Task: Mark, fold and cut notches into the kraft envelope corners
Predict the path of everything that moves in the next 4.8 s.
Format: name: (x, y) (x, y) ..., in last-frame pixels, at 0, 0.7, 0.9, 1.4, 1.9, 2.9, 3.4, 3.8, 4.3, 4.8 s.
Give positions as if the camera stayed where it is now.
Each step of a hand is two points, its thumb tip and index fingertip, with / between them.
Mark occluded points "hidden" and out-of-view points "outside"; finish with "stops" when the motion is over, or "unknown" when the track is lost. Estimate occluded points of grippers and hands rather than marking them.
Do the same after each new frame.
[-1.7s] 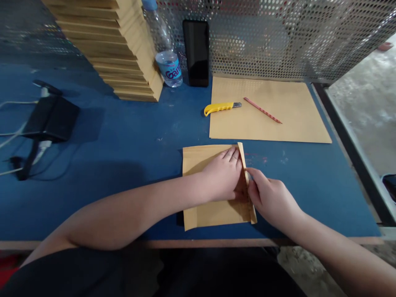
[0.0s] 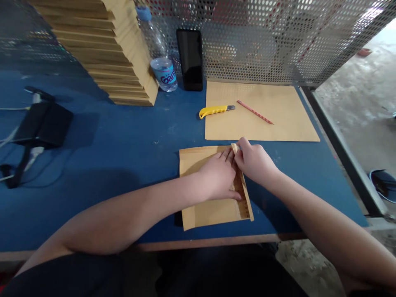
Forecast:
clear plastic ruler: (240, 193) (240, 193) (240, 193) (240, 193) (241, 188) (248, 183) (251, 180) (242, 178) (239, 181) (237, 181)
clear plastic protractor: hidden hidden (257, 221) (270, 125) stops
left hand: (242, 199)/(236, 158) (240, 196)/(238, 154) (241, 199)/(237, 154) (244, 200)/(236, 156) (239, 180)/(235, 159) (224, 150)/(229, 143) (232, 163)/(241, 143) (233, 162)/(240, 161) (226, 164)/(237, 164) (235, 186)/(234, 162)
right hand: (240, 151)/(238, 148) (252, 210)/(245, 205) (266, 218)/(255, 211) (270, 123)/(279, 120) (269, 130)/(270, 125) unknown

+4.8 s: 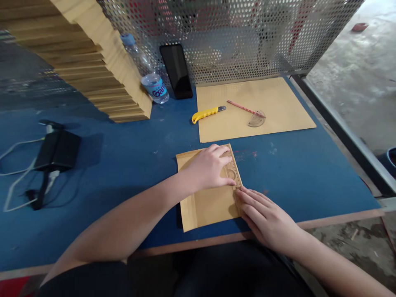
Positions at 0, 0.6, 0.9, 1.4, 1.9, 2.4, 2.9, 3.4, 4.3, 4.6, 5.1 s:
clear plastic protractor: (257, 119) (257, 119) (257, 119) (259, 113) (240, 141) (237, 140) (236, 129) (237, 150) (235, 152) (235, 156) (241, 175)
left hand: (234, 183)/(231, 160) (238, 198)/(231, 156) unknown
right hand: (247, 213)/(237, 205) (253, 217)/(238, 210) (256, 153)/(252, 143) (251, 120)/(258, 105) (235, 152)/(240, 139) (235, 150)/(234, 139) (232, 136)/(235, 127) (241, 153)/(231, 154) (244, 157)/(232, 157) (249, 164)/(235, 163) (256, 185)/(241, 184)

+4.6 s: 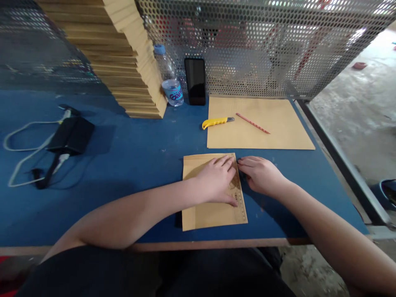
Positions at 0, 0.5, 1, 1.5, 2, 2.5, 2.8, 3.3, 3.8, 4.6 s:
clear plastic ruler: (236, 189) (236, 189) (236, 189) (236, 189) (236, 189) (236, 189) (236, 189) (236, 189) (236, 189) (219, 183)
clear plastic protractor: (239, 165) (242, 184) (241, 178) (240, 184) (246, 202) (251, 219) (253, 228) (270, 140) (256, 130) (257, 129)
left hand: (237, 206)/(235, 164) (237, 207)/(235, 164) (237, 207)/(235, 163) (236, 206)/(234, 164) (237, 206)/(234, 165) (237, 206)/(235, 164) (237, 206)/(234, 164) (238, 208)/(234, 165) (238, 208)/(234, 166) (216, 199)/(218, 162)
right hand: (250, 175)/(237, 172) (254, 196)/(240, 193) (256, 191)/(237, 184) (257, 198)/(238, 193) (262, 216)/(243, 210) (264, 236)/(246, 230) (276, 243)/(251, 243) (271, 141)/(275, 132) (260, 129)/(265, 121) (239, 194)/(227, 187)

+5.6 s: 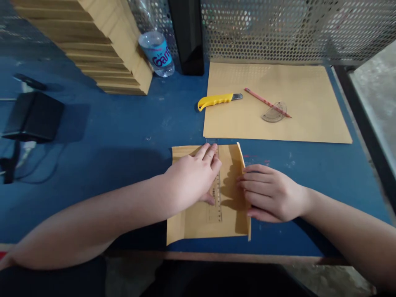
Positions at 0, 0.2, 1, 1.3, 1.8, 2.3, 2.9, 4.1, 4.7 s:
clear plastic ruler: (215, 183) (217, 185) (236, 189) stops
clear plastic protractor: (274, 113) (274, 113) (274, 113) (274, 113) (274, 113) (274, 113) (274, 113) (276, 112) (264, 136)
left hand: (209, 201)/(217, 156) (216, 204)/(222, 158) (235, 214)/(236, 163) stops
right hand: (243, 211)/(245, 201) (247, 191)/(255, 189) (249, 181)/(239, 177) (249, 181)/(240, 177) (249, 181)/(240, 177) (249, 181)/(240, 177) (249, 181)/(239, 177) (270, 119)/(282, 103) (268, 131)/(270, 115)

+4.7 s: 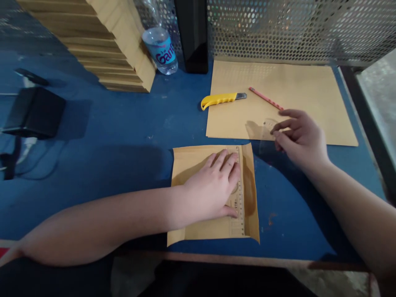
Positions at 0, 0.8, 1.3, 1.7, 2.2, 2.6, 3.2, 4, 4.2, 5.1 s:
clear plastic protractor: (269, 137) (256, 152) (256, 152) (257, 158) (253, 158) (250, 159) (248, 159) (245, 160) (245, 166) (250, 224)
right hand: (273, 133)/(274, 115) (253, 159)/(247, 144) (253, 164)/(247, 142) (254, 173)/(247, 145) (252, 173)/(246, 149) (251, 176)/(242, 148) (247, 175)/(239, 145) (243, 176)/(238, 145) (242, 184)/(236, 154) (250, 245)/(237, 200)

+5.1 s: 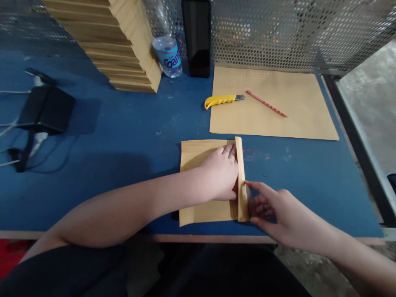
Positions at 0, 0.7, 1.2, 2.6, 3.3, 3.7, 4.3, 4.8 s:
clear plastic ruler: (238, 185) (238, 185) (238, 185) (239, 181) (223, 181) (223, 180) (236, 178) (248, 177)
clear plastic protractor: (252, 200) (251, 183) (245, 146) (276, 150) (270, 128) stops
left hand: (236, 194)/(237, 155) (237, 195)/(235, 156) (237, 197)/(237, 156) (241, 203)/(251, 158) (220, 202)/(239, 144) (218, 177)/(231, 148) (231, 165)/(235, 122) (228, 163)/(250, 142)
right hand: (252, 221)/(239, 187) (249, 196)/(239, 170) (242, 160)/(236, 137) (277, 155)/(276, 134) (264, 152)/(262, 142) (219, 238)/(214, 219) unknown

